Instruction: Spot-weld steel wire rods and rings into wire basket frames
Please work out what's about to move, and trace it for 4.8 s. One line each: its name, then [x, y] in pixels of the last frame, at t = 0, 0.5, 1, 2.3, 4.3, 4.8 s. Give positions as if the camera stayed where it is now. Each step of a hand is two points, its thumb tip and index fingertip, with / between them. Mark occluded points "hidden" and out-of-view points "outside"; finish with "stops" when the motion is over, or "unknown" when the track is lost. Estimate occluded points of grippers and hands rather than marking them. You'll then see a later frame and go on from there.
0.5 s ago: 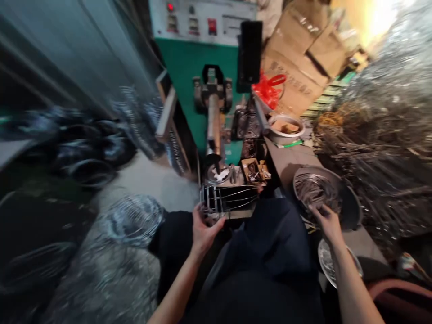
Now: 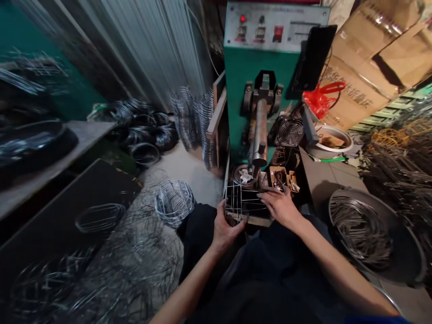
steel wire basket frame: [244, 201] [243, 191] [240, 190] [254, 219] [242, 211] [239, 206]
right hand: [265, 199]/[258, 198] [262, 191]/[254, 190] [260, 187]/[252, 186] [285, 199]/[281, 194] unknown

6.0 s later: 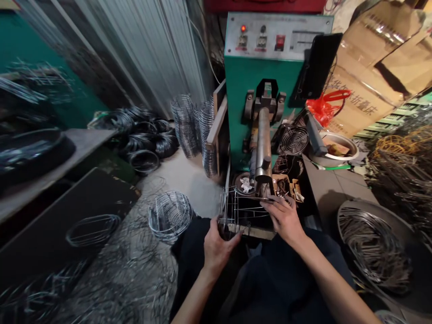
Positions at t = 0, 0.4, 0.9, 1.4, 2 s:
steel wire basket frame: [244, 212] [244, 208] [241, 206] [239, 202] [240, 208]
left hand: [240, 230]/[223, 217] [237, 227]/[220, 214] [237, 224]/[220, 213] [235, 221]/[219, 212] [234, 222]/[219, 211]
right hand: [270, 209]/[260, 203] [265, 207]/[259, 204] [264, 205]/[256, 200] [263, 202]/[254, 198] [267, 200]/[266, 204]

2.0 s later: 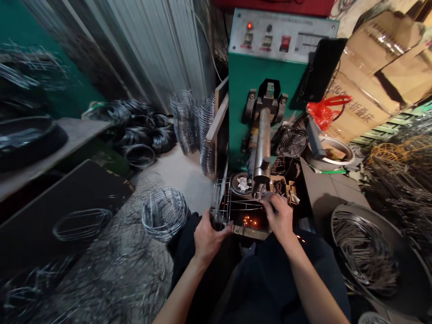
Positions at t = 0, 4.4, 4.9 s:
steel wire basket frame: [236, 207] [232, 225] [237, 223]
left hand: [229, 221]/[214, 210] [229, 225]/[224, 226] [234, 224]/[229, 223]
right hand: [263, 200]/[262, 205] [342, 252]/[348, 253] [351, 256]/[347, 253]

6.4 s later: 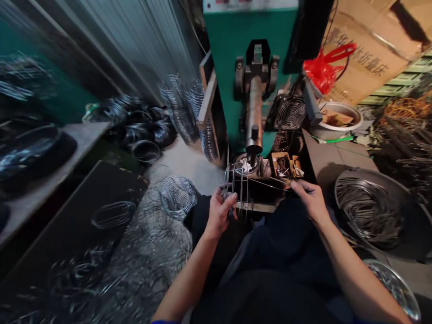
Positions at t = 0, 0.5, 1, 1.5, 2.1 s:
steel wire basket frame: [251, 189] [252, 189] [252, 179] [251, 175] [252, 172]
thin steel wire rod: [271, 183] [267, 191] [258, 181] [258, 175] [260, 172]
left hand: [237, 194]/[231, 185] [241, 193]/[234, 183] [241, 185]/[234, 175] [241, 177]/[235, 169] [243, 172]/[237, 164]
right hand: [293, 183]/[301, 196] [282, 186]/[298, 198] [268, 177]/[285, 184] [269, 171]/[285, 178] [269, 166]/[286, 173]

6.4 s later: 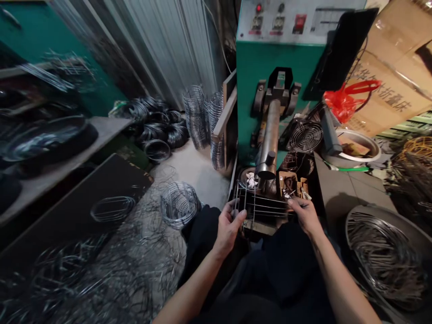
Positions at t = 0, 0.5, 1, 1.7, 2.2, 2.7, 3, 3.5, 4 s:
steel wire basket frame: [260, 205] [262, 201] [262, 203] [266, 200] [265, 243] [249, 242] [261, 209] [260, 198] [262, 197]
left hand: [245, 212]/[239, 202] [246, 205]/[240, 197] [248, 202]/[243, 195] [250, 198]/[245, 191] [223, 246]/[226, 202] [225, 249]/[230, 242] [245, 216]/[240, 201] [247, 205]/[239, 189] [250, 201]/[244, 188]
right hand: [287, 200]/[295, 211] [289, 195]/[296, 206] [291, 193]/[295, 203] [292, 190]/[299, 200] [291, 234]/[286, 227] [282, 243]/[284, 243] [289, 200]/[297, 210] [280, 190]/[293, 198] [282, 185]/[295, 195]

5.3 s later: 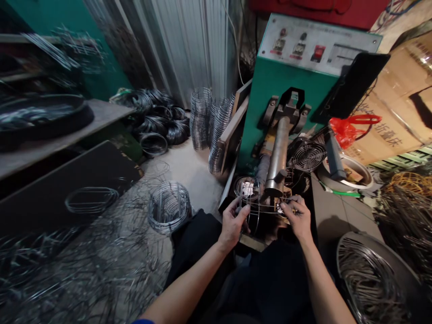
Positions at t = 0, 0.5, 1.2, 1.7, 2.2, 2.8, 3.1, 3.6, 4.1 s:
steel wire basket frame: [261, 205] [263, 207] [266, 303] [266, 295] [254, 291] [252, 274] [254, 281] [256, 278] [257, 278]
left hand: [250, 206]/[244, 195] [251, 204]/[245, 195] [209, 273]/[216, 283] [251, 234]/[257, 227] [242, 232]/[248, 231] [246, 207]/[250, 207] [246, 208]/[250, 210] [246, 205]/[249, 207] [247, 205]/[247, 210]
right hand: [282, 204]/[289, 215] [284, 202]/[290, 213] [296, 242]/[292, 241] [278, 236]/[271, 233] [271, 239]/[265, 230] [275, 216]/[270, 209] [276, 217]/[271, 209] [276, 213]/[271, 208] [275, 213]/[269, 207]

